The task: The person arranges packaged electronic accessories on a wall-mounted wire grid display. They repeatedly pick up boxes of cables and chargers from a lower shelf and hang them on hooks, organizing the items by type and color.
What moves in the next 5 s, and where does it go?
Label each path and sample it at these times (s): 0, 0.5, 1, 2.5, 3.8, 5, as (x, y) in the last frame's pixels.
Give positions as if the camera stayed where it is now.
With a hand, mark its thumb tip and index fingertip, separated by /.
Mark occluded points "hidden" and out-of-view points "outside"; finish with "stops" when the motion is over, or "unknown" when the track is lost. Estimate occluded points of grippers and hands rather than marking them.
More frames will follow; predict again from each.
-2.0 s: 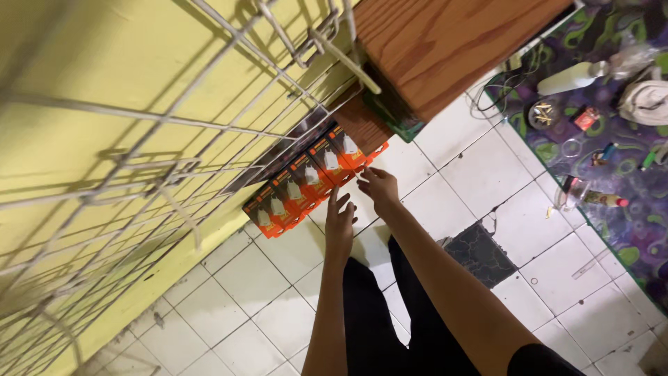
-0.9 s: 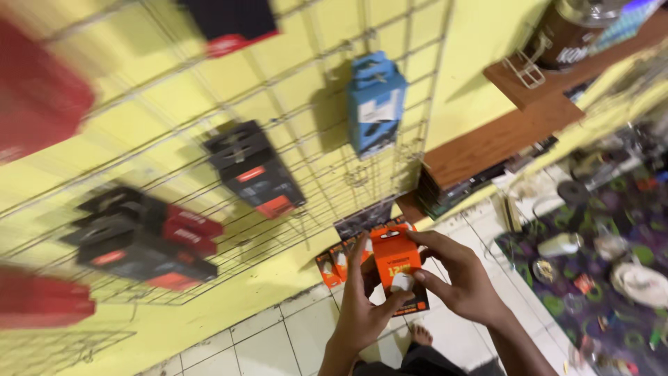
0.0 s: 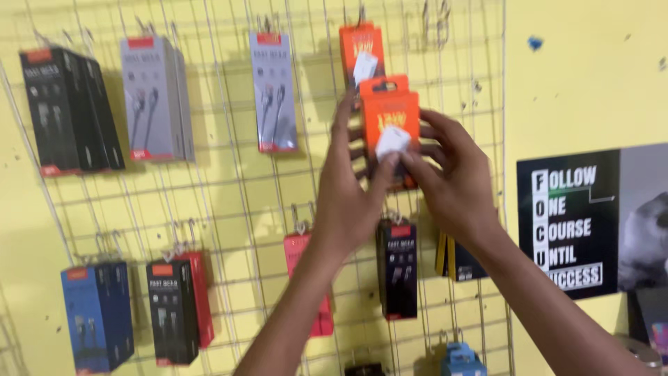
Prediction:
orange 12W charger box: (391, 136) (360, 47) (364, 63) hidden hidden (331, 119)
orange 12W charger box: hidden hidden hidden outside outside (411, 93)
left hand: (397, 155)/(350, 92) (358, 63)/(336, 18) (373, 118)/(340, 80) outside outside (403, 145)/(379, 78)
right hand: (408, 157)/(419, 113) (372, 54)/(379, 33) (378, 105)/(388, 78) outside outside (418, 126)/(433, 86)

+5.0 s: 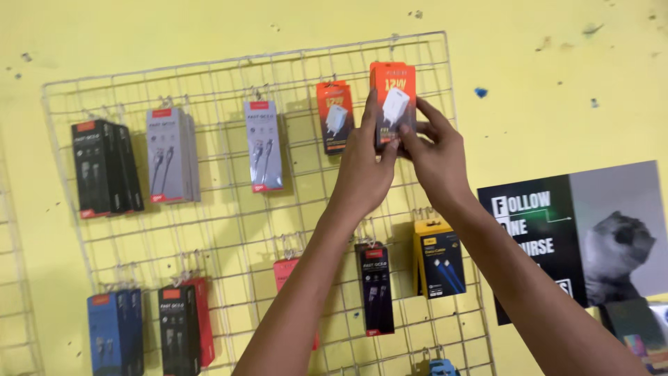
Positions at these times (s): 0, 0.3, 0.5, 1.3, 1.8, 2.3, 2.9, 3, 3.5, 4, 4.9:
orange 12W charger box: hidden hidden hidden hidden hidden outside outside outside outside outside (390, 137)
left hand: (392, 145)/(369, 95) (402, 144)/(381, 95) (400, 151)/(379, 104) (397, 155)/(374, 107) outside/(432, 375) outside outside outside outside outside (380, 148)/(366, 114)
right hand: (402, 130)/(412, 99) (411, 123)/(420, 98) (410, 130)/(417, 101) (398, 139)/(406, 127) outside outside outside outside outside outside (397, 142)/(400, 120)

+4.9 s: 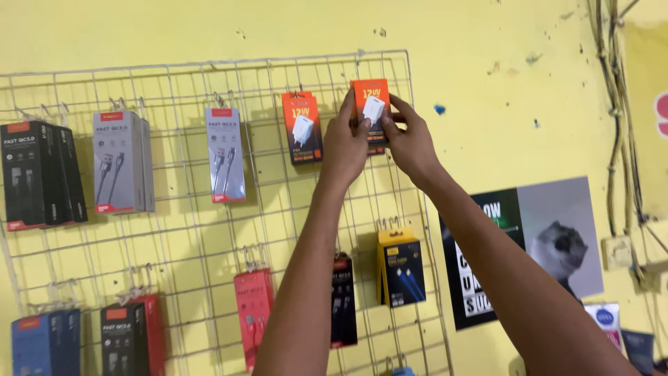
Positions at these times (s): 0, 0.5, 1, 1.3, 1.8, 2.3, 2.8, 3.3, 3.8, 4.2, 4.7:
left hand: (366, 117)/(353, 82) (364, 124)/(345, 91) outside/(390, 341) outside outside outside outside outside outside outside outside
right hand: (384, 112)/(386, 92) (380, 119)/(380, 97) (440, 362)/(427, 343) outside outside outside outside outside outside outside outside

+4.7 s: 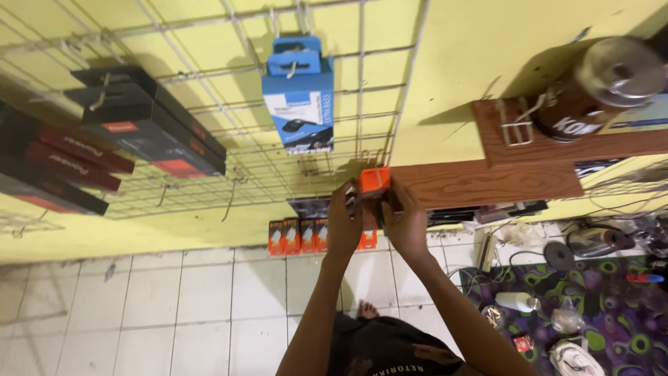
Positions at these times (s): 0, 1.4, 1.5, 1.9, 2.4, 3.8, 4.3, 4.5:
orange 12W charger box: (291, 236) (295, 268) (301, 279) (316, 334) (324, 256) (321, 185) stops
left hand: (359, 201)/(351, 181) (273, 315)/(265, 281) (270, 348)/(270, 305) outside/(269, 326) (299, 304)/(285, 266) (269, 302)/(264, 283) (271, 288)/(261, 272) (270, 286)/(264, 273)
right hand: (385, 202)/(391, 176) (285, 282)/(300, 273) (290, 293)/(306, 280) (285, 370)/(300, 324) (312, 304)/(321, 274) (327, 306)/(332, 288) (293, 300)/(293, 296) (288, 292)/(288, 289)

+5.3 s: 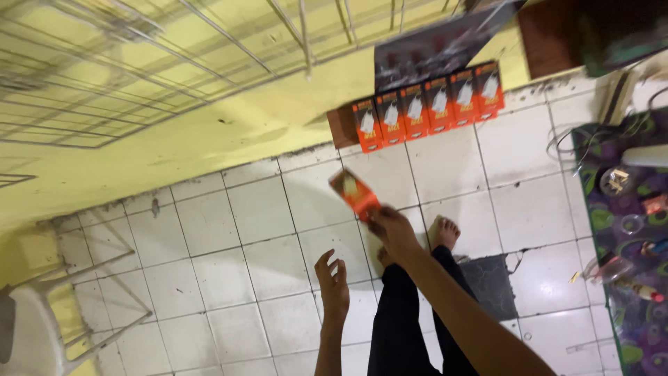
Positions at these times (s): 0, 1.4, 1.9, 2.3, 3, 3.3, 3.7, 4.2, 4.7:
orange 12W charger box: (355, 193) outside outside outside stops
orange 12W charger box: (366, 124) (366, 124) (366, 124) (366, 124) (366, 124) (356, 138) (406, 249) outside outside
left hand: (341, 262)/(332, 250) outside outside (450, 75)/(415, 51) (358, 168)/(354, 137) (361, 174)/(358, 145) (398, 279)/(385, 248) (654, 295)/(655, 233) outside
right hand: (379, 215)/(376, 213) outside outside (533, 52)/outside (370, 157)/(364, 156) (368, 161)/(363, 158) (425, 254)/(434, 249) outside outside

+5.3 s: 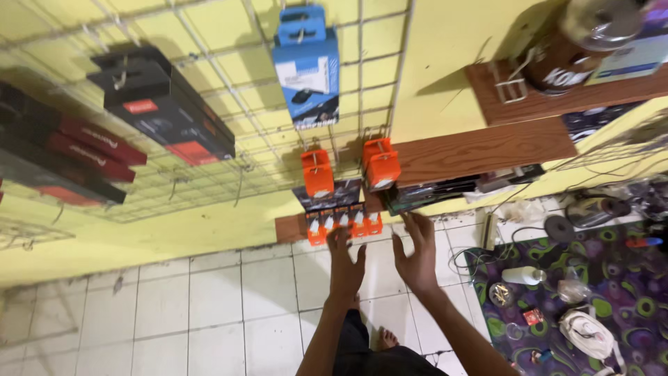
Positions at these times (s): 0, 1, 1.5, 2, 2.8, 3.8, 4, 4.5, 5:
orange 12W charger box: (374, 220) (374, 220) (366, 309) (395, 248) (253, 241) (241, 198) (242, 185) stops
left hand: (364, 248)/(351, 226) (344, 264)/(338, 244) (359, 315)/(355, 282) (389, 251)/(377, 222) (256, 248)/(233, 226) (235, 202)/(225, 183) (239, 198)/(227, 178) (263, 251)/(250, 233) (326, 274)/(325, 259)
right hand: (396, 236)/(402, 213) (370, 236)/(368, 241) (371, 318)/(379, 304) (402, 249)/(409, 226) (264, 241)/(260, 217) (243, 200)/(243, 178) (243, 206)/(239, 174) (316, 277)/(325, 257) (359, 248)/(359, 247)

